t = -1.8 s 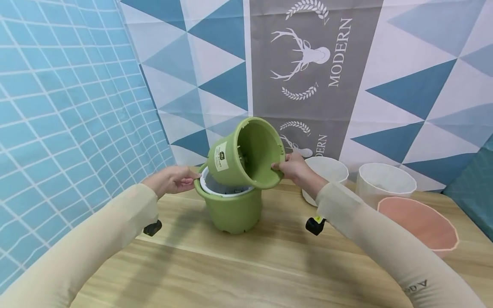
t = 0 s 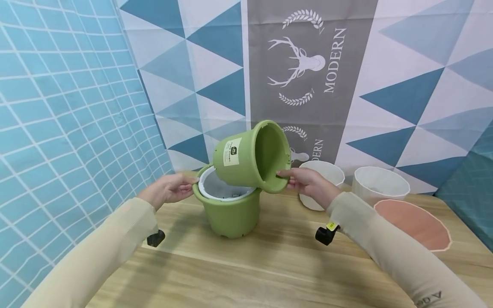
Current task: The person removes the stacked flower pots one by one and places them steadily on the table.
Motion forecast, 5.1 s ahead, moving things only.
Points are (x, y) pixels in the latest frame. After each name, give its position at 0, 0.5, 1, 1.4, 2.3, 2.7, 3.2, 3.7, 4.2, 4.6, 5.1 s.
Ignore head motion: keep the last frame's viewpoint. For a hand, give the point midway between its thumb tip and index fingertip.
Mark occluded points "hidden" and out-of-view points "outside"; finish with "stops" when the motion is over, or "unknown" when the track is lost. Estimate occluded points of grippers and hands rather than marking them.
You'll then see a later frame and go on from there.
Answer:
green flower pot with label: (252, 157) (256, 159) (260, 159) (265, 162) (274, 165) (278, 166) (282, 168) (285, 170) (289, 171) (293, 171) (296, 170)
right hand: (274, 175) (274, 178) (276, 180) (279, 182) (286, 186) (291, 189) (294, 190) (300, 193) (302, 193) (308, 192) (316, 188)

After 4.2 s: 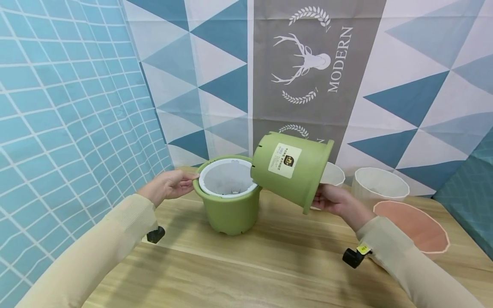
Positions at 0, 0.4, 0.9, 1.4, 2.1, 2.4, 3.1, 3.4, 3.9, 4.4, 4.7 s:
green flower pot with label: (291, 169) (296, 170) (300, 168) (301, 172) (308, 182) (310, 189) (317, 206) (322, 215) (324, 221) stops
right hand: (304, 192) (310, 191) (318, 187) (323, 188) (332, 195) (334, 199) (341, 207) (344, 212) (347, 218) (350, 218) (350, 216)

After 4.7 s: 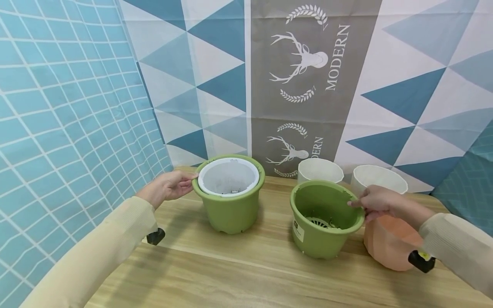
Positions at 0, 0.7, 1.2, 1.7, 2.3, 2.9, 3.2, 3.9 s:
white flower pot with yellow label: (229, 178) (229, 178) (229, 178) (229, 178) (229, 178) (229, 178) (220, 179) (205, 179)
large green flower pot: (230, 203) (230, 203) (230, 203) (230, 203) (230, 203) (229, 203) (221, 203) (207, 203)
left hand: (193, 177) (192, 177) (192, 177) (192, 177) (192, 177) (192, 177) (183, 177) (168, 178)
right hand: (349, 214) (347, 199) (334, 193) (318, 189) (300, 183) (287, 178) (280, 178) (255, 173)

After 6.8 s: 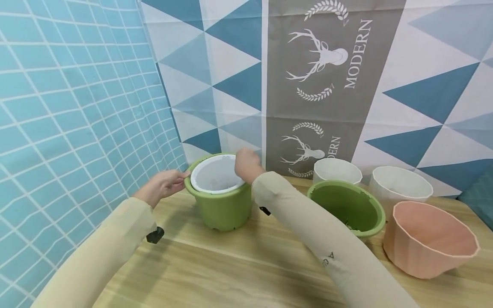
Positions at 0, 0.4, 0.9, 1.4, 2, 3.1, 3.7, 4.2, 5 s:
white flower pot with yellow label: (218, 175) (223, 173) (224, 171) (226, 168) (228, 163) (231, 158) (238, 152) (240, 153) (251, 150)
right hand: (239, 165) (248, 165) (250, 164) (249, 167) (251, 163) (256, 163) (263, 167) (265, 164) (275, 163)

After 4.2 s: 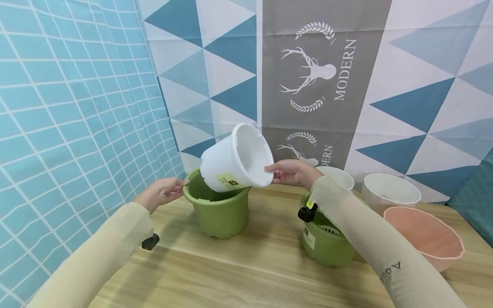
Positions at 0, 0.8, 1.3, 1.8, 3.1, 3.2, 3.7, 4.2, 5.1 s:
white flower pot with yellow label: (236, 160) (247, 157) (250, 156) (257, 155) (277, 155) (277, 157) (278, 166) (277, 174) (277, 182)
right hand: (261, 171) (270, 170) (272, 168) (278, 169) (296, 161) (296, 161) (295, 163) (294, 167) (294, 173)

